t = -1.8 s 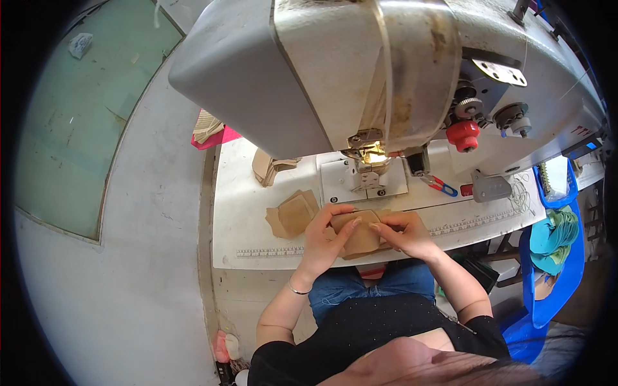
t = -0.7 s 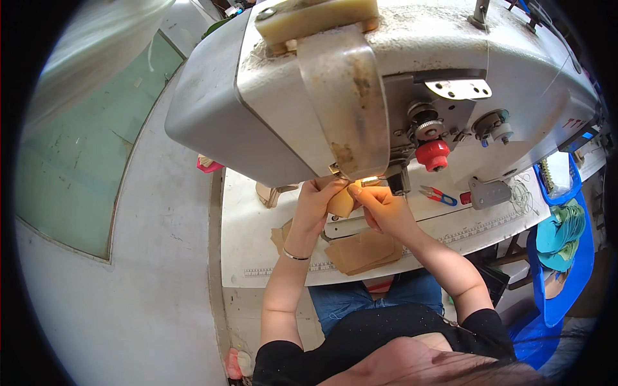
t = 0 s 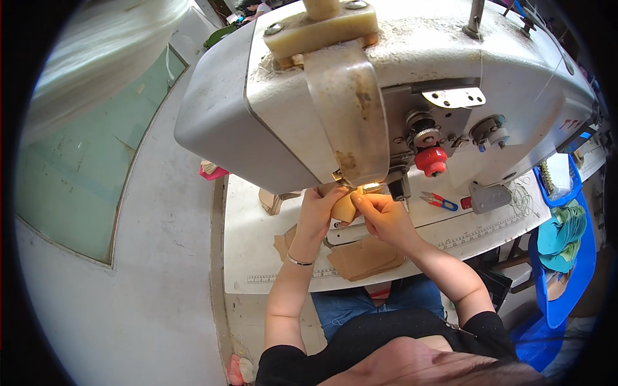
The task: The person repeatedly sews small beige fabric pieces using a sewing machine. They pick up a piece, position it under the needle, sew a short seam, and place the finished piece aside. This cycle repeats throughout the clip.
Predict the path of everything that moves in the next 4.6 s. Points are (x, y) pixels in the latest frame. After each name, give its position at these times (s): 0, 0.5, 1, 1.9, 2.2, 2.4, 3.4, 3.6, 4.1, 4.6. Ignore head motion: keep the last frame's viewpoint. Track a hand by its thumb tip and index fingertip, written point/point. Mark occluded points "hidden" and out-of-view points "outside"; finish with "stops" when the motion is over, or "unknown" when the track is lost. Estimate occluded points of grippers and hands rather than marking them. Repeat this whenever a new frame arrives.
beige fabric piece: (343, 206) (343, 201) (338, 195) (283, 243) stops
beige fabric piece: (362, 257) (362, 257) (362, 257) (362, 257) (364, 256) (364, 255) (359, 252) (358, 249) (341, 208) (343, 205)
left hand: (343, 187)/(344, 185) (335, 179)/(339, 174) (310, 177)/(318, 174) (345, 254)/(337, 236) (354, 258)/(351, 246) (347, 261)/(351, 249) (357, 239)/(353, 229) (356, 230)/(353, 221) (345, 192)/(345, 188) (342, 187)/(342, 175)
right hand: (357, 198)/(355, 218) (357, 198)/(352, 216) (379, 230)/(374, 227) (380, 249)/(375, 239) (382, 248)/(376, 235) (384, 244)/(379, 232) (375, 247)/(372, 243) (375, 243)/(374, 244) (362, 205)/(358, 221) (359, 201)/(355, 216)

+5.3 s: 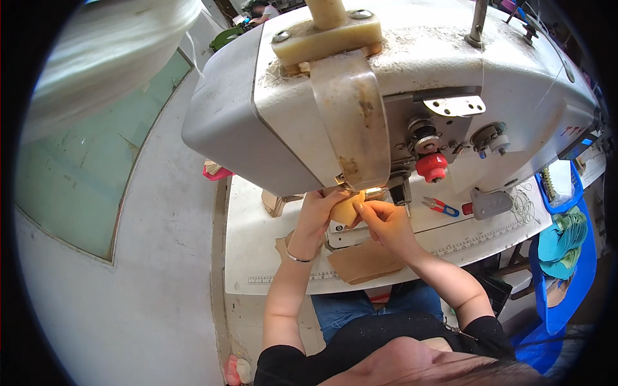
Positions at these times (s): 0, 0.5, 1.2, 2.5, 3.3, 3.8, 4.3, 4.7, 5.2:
beige fabric piece: (346, 208) (338, 198) (295, 244) (288, 244) stops
beige fabric piece: (365, 261) (365, 261) (365, 261) (360, 255) (345, 210) (344, 211) (346, 212) (343, 201) (336, 201)
left hand: (341, 189)/(345, 183) (310, 179)/(314, 174) (281, 248)/(276, 237) (361, 247)/(358, 235) (343, 191)/(343, 186) (342, 192)/(343, 187) (347, 200)/(349, 194) (337, 185)/(338, 175) (330, 189)/(328, 176)
right hand: (360, 206)/(353, 221) (375, 212)/(364, 216) (375, 258)/(375, 239) (377, 250)/(372, 247) (361, 202)/(358, 221) (360, 202)/(357, 224) (361, 206)/(362, 230) (358, 204)/(350, 216) (373, 251)/(372, 237)

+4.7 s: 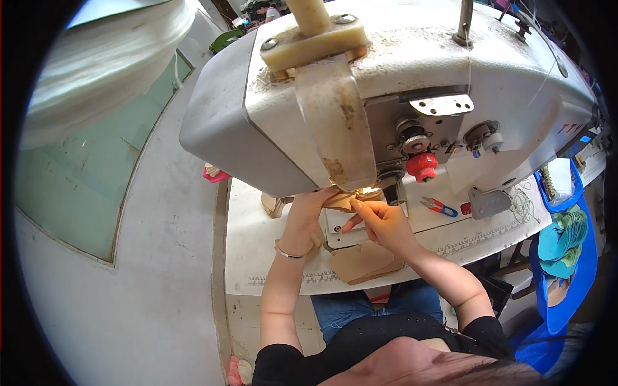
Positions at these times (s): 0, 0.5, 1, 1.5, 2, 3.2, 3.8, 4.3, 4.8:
beige fabric piece: (340, 201) (332, 201) (288, 244) stops
beige fabric piece: (363, 262) (363, 262) (363, 262) (370, 256) (368, 255) (344, 208) (343, 208) (342, 203) (338, 196)
left hand: (335, 185)/(336, 175) (328, 190)/(326, 177) (275, 253)/(254, 245) (358, 258)/(349, 238) (365, 251)/(360, 236) (344, 190)/(344, 186) (342, 190)/(343, 186) (336, 183)/(338, 176) (310, 176)/(319, 175)
right hand: (356, 204)/(348, 216) (371, 250)/(370, 236) (376, 259)/(373, 240) (384, 243)/(383, 232) (380, 245)/(376, 239) (358, 199)/(355, 221) (357, 202)/(354, 221) (358, 201)/(350, 223) (378, 239)/(376, 234)

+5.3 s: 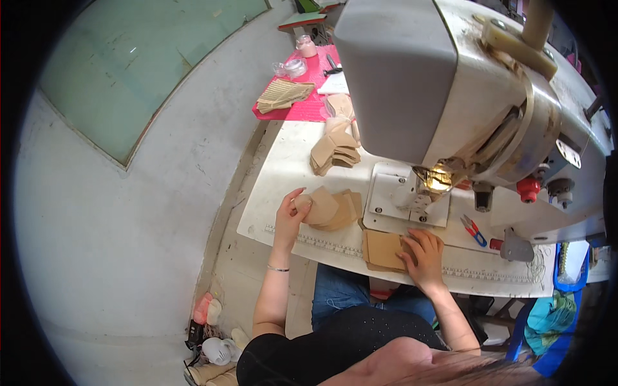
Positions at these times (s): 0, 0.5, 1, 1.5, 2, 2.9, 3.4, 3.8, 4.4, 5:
beige fabric piece: (318, 206) (332, 204) stops
beige fabric piece: (387, 250) (387, 250) (400, 253) (399, 251) (399, 252) (416, 251) (423, 242) (405, 195) (405, 190) (407, 188)
left hand: (310, 203)/(303, 187) (388, 249)/(388, 230) (386, 253)/(389, 235) (386, 253)/(387, 233) (387, 251)/(389, 228) (414, 244)/(412, 237) (425, 234)/(425, 226) (406, 185)/(407, 178) (406, 180)/(407, 175) (405, 185)/(407, 177)
right hand: (403, 256)/(409, 239) (407, 257)/(415, 240) (410, 257)/(416, 245) (410, 257)/(414, 240) (413, 251)/(415, 245) (432, 252)/(430, 246) (438, 245)/(436, 242) (422, 200)/(412, 219) (418, 195)/(408, 210) (420, 195)/(406, 209)

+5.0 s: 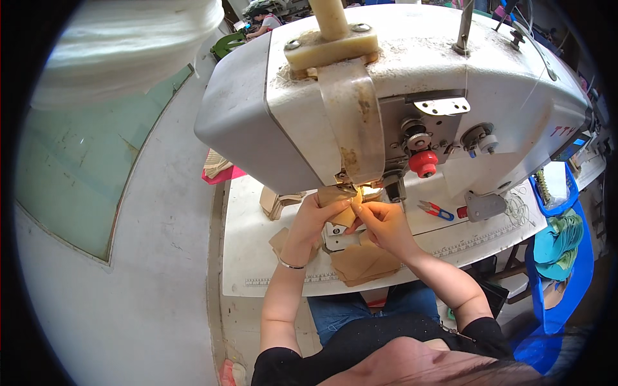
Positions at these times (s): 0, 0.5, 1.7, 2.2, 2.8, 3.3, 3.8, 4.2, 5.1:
beige fabric piece: (339, 206) (337, 198) (280, 245) stops
beige fabric piece: (365, 261) (365, 261) (366, 253) (359, 259) (352, 238) (341, 210) (342, 209) (343, 209) (343, 201)
left hand: (344, 202)/(345, 193) (319, 181)/(320, 174) (353, 254)/(347, 243) (357, 247)/(353, 236) (359, 230)/(360, 225) (345, 195)/(346, 187) (344, 194)/(343, 180) (344, 196)/(345, 183) (328, 188)/(324, 179)
right hand: (358, 206)/(351, 223) (373, 215)/(363, 221) (380, 241)/(380, 238) (377, 249)/(373, 246) (374, 232)/(372, 231) (359, 204)/(357, 225) (358, 206)/(354, 222) (358, 206)/(352, 225) (383, 221)/(373, 226)

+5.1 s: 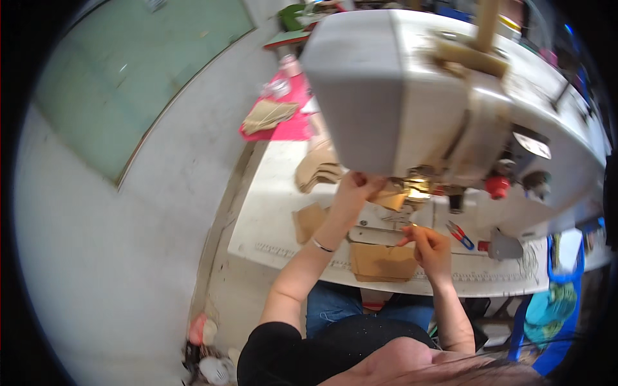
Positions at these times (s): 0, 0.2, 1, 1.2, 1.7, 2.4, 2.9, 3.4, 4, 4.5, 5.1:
beige fabric piece: (388, 196) (315, 213) (315, 218) (315, 218) (315, 218) (315, 218) (315, 218) (315, 218) (315, 218) (315, 218) hidden
beige fabric piece: (382, 261) (382, 261) (382, 261) (382, 261) (394, 258) (388, 257) (385, 206) (387, 204) (387, 205) (384, 193) (321, 210)
left hand: (377, 179)/(374, 169) (305, 207)/(293, 188) (376, 258)/(376, 242) (376, 259)/(377, 244) (384, 246)/(384, 241) (385, 246)/(383, 233) (393, 198)/(392, 194) (390, 188)/(390, 179) (390, 189)/(390, 185) (366, 169)/(370, 165) (312, 208)/(298, 187)
right hand: (417, 228)/(405, 230) (427, 232)/(415, 235) (407, 255)/(406, 250) (403, 258)/(406, 246) (410, 256)/(425, 236) (407, 256)/(404, 251) (404, 213)/(395, 223) (400, 204)/(390, 220) (402, 205)/(390, 223) (409, 209)/(394, 215) (405, 257)/(407, 243)

